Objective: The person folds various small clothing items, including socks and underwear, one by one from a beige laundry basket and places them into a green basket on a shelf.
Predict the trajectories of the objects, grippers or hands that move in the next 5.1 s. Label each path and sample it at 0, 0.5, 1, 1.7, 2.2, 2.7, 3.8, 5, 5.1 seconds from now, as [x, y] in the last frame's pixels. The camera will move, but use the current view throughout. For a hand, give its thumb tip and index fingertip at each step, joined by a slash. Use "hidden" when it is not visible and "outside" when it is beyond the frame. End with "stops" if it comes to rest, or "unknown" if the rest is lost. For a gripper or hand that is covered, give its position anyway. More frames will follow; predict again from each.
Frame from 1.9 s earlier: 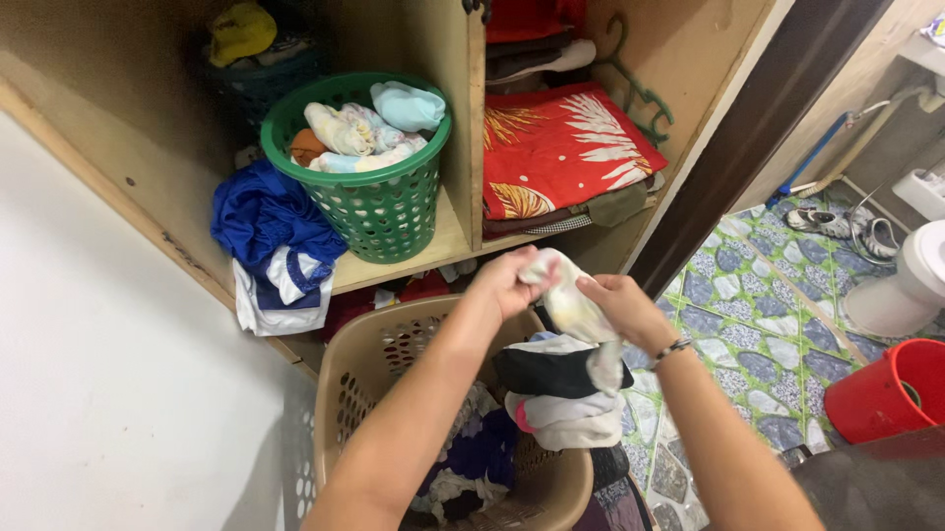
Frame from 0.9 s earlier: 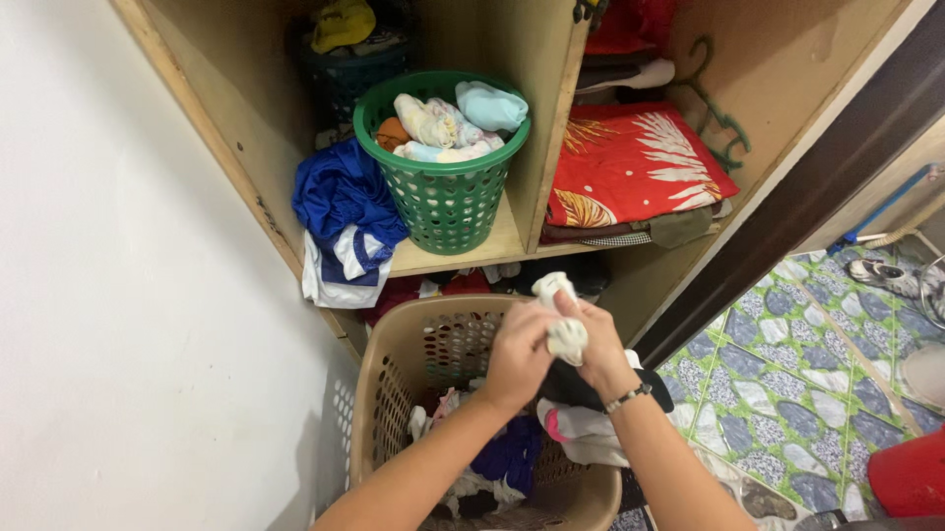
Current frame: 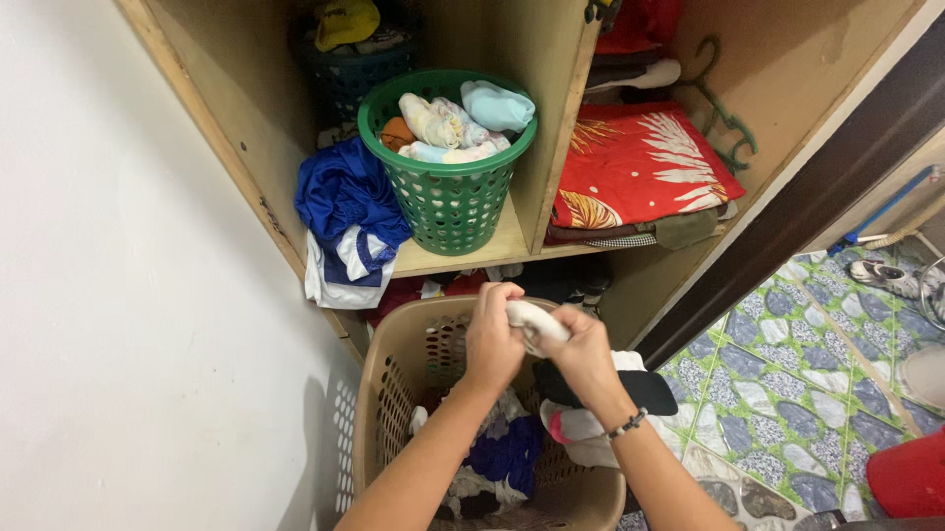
cream underwear with faint yellow print: [536, 322] [538, 321] [535, 307] [562, 311] [498, 298] [465, 161] [474, 113] stops
pink floral underwear: hidden hidden hidden hidden hidden [447, 406] [447, 406] [481, 363] [482, 354]
left hand: [517, 317]/[515, 297] [530, 322]/[533, 308] [513, 304]/[506, 292] [544, 354]/[539, 335] [483, 266]/[482, 262] [465, 147]/[454, 125] [444, 145]/[434, 118] [508, 342]/[506, 341] [504, 328]/[504, 327]
right hand: [533, 339]/[536, 329] [563, 332]/[562, 309] [547, 318]/[539, 297] [590, 295]/[608, 295] [503, 333]/[515, 327] [488, 209]/[476, 175] [494, 161]/[491, 132] [511, 353]/[505, 321] [500, 341]/[498, 319]

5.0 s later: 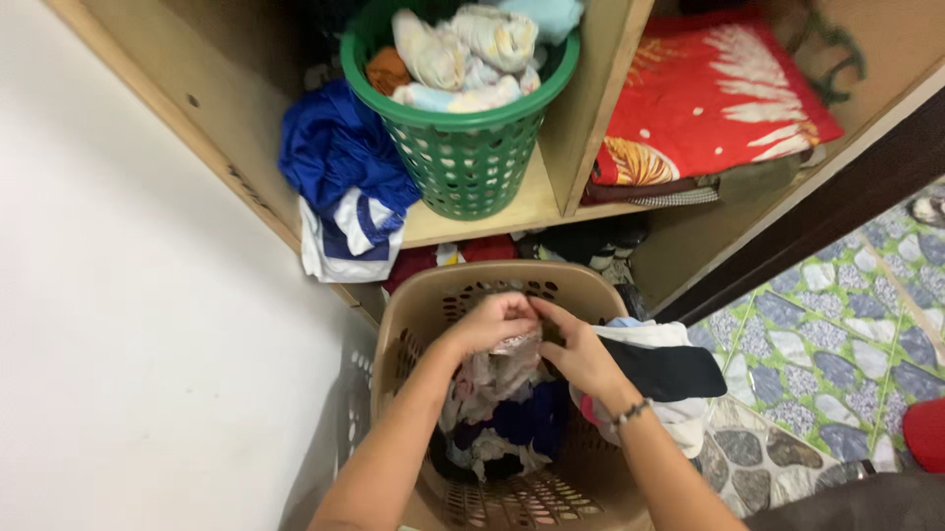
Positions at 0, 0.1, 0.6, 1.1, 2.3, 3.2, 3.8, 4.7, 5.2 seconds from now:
pink floral underwear: [505, 364] [508, 363] [568, 366] [650, 367] [690, 376] [670, 391] [671, 362] [697, 364] [686, 364]
left hand: [534, 326]/[532, 324] [531, 315]/[531, 312] [533, 339]/[551, 312] [543, 388]/[549, 374] [509, 263]/[501, 255] [584, 369]/[571, 368] [650, 373]/[648, 367] [665, 387]/[655, 365] [657, 357]/[655, 351]
right hand: [540, 346]/[533, 306] [527, 334]/[525, 306] [586, 291]/[573, 237] [706, 258]/[699, 208] [874, 335]/[860, 352] [776, 438]/[756, 431] [678, 395]/[681, 386] [684, 377]/[680, 378] [678, 368]/[671, 372]

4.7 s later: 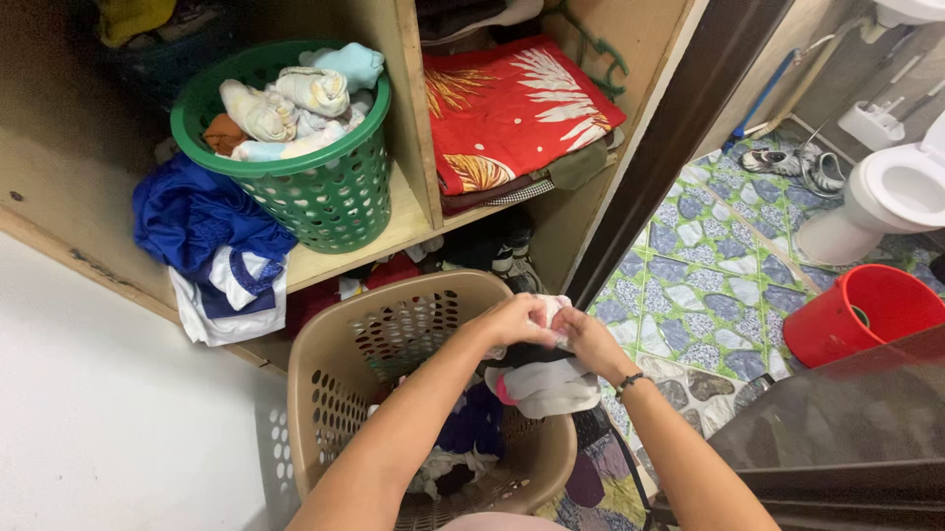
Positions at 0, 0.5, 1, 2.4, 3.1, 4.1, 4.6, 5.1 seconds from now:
pink floral underwear: [549, 313] [550, 317] [551, 314] [529, 302] [508, 304] [481, 312] [464, 309] [473, 294]
left hand: [546, 343]/[537, 328] [541, 322]/[540, 318] [535, 331]/[526, 320] [532, 263]/[533, 261] [513, 368]/[536, 357] [461, 300]/[454, 299] [459, 297]/[464, 279] [459, 297]/[450, 283]
right hand: [559, 330]/[557, 332] [558, 326]/[554, 331] [545, 343]/[545, 315] [536, 250]/[517, 259] [526, 247]/[501, 263] [489, 320]/[479, 302] [485, 327]/[478, 315] [490, 297]/[479, 279]

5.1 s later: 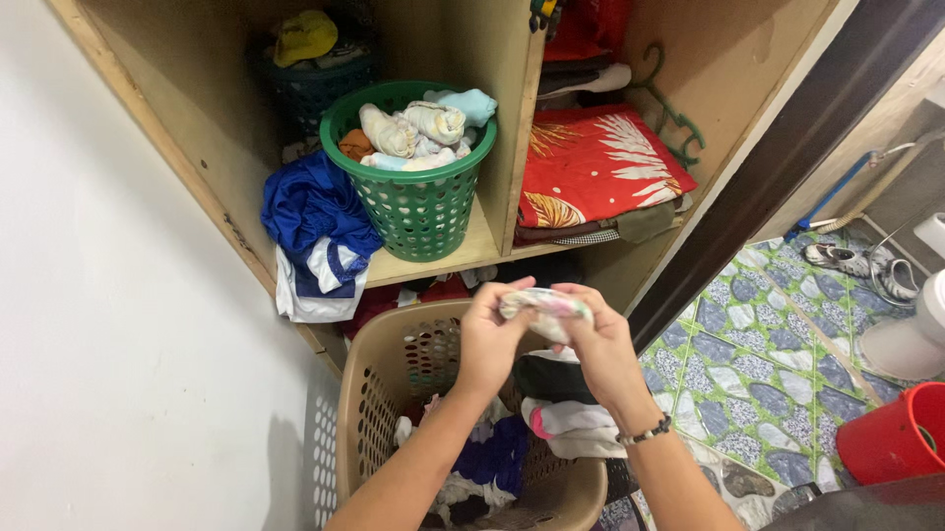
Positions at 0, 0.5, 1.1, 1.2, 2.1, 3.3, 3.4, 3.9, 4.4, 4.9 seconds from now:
pink floral underwear: [545, 310] [561, 300] [503, 295] [491, 292] [323, 103] [356, 140] stops
off-white underwear with pale pattern: hidden hidden [485, 403] [485, 403] [485, 403] [485, 403] [485, 403] [494, 391] [473, 329] [506, 330]
left hand: [533, 309]/[527, 296] [541, 322]/[532, 305] [493, 278]/[480, 271] [480, 274]/[464, 265] [341, 216]/[333, 212] [493, 415]/[494, 408] [500, 418]/[499, 410] [489, 355]/[490, 346] [464, 301]/[463, 278] [510, 336]/[512, 320]
right hand: [562, 314]/[553, 296] [583, 303]/[600, 302] [499, 334]/[530, 325] [494, 327]/[511, 321] [335, 124]/[333, 110] [511, 321]/[507, 314] [518, 326]/[514, 319] [527, 339]/[521, 325] [503, 271]/[507, 286] [492, 263]/[490, 262]

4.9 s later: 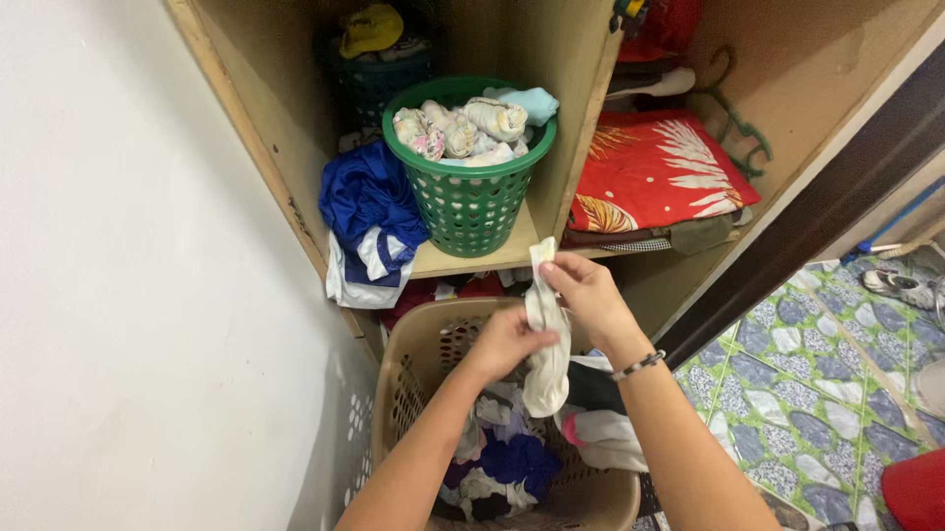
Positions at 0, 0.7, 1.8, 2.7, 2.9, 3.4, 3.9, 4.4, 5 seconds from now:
off-white underwear with pale pattern: [546, 332] [543, 321] [593, 320] [569, 346] [592, 366] [572, 357] [611, 358] [650, 312] [622, 376]
left hand: [556, 338]/[558, 322] [532, 283]/[522, 279] [511, 344]/[511, 330] [544, 333]/[546, 360] [532, 366]/[513, 399] [479, 337]/[512, 350] [518, 305]/[521, 309] [565, 305]/[567, 300] [592, 377]/[592, 374]
right hand: [546, 264]/[542, 262] [582, 306]/[575, 298] [677, 294]/[674, 257] [646, 280]/[638, 283] [644, 293]/[632, 300] [668, 377]/[670, 363] [740, 363]/[757, 378] [785, 367]/[781, 364] [669, 414]/[673, 400]

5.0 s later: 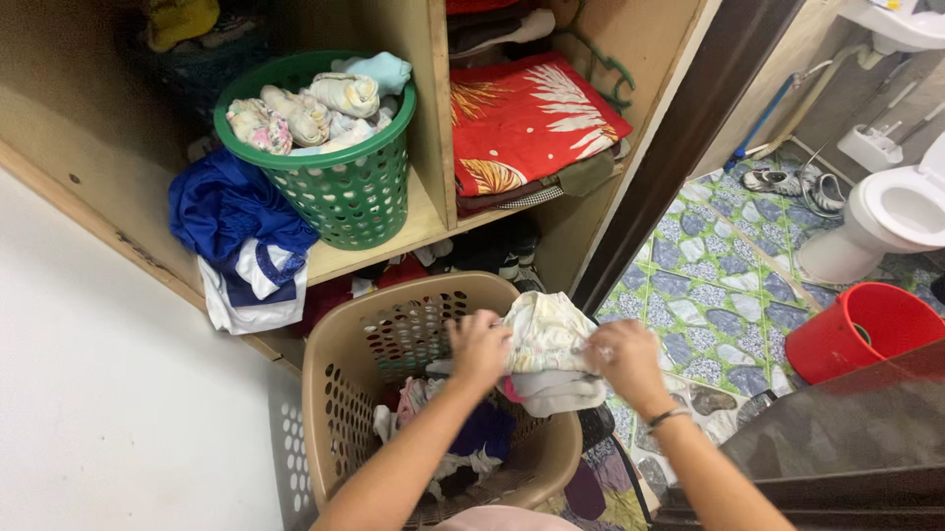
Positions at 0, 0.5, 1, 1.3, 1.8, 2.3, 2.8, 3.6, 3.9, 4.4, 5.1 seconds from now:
off-white underwear with pale pattern: [548, 333] [546, 315] [550, 319] [550, 319] [553, 318] [541, 315] [540, 304] [499, 317] [492, 301] [469, 306] [449, 297]
left hand: [513, 345]/[513, 341] [550, 333]/[549, 329] [545, 318]/[540, 318] [557, 326]/[546, 325] [537, 319]/[541, 317] [534, 343]/[533, 313] [500, 277]/[499, 281] [487, 278]/[480, 274] [490, 348]/[520, 331] [463, 289]/[455, 285] [427, 303]/[422, 289]
right hand: [588, 360]/[589, 346] [564, 348]/[569, 338] [570, 317]/[569, 319] [561, 314]/[557, 317] [558, 328]/[556, 321] [552, 318]/[551, 319] [547, 301]/[554, 294] [502, 263]/[484, 274] [501, 251]/[484, 258] [481, 281]/[463, 276] [462, 322]/[462, 306]

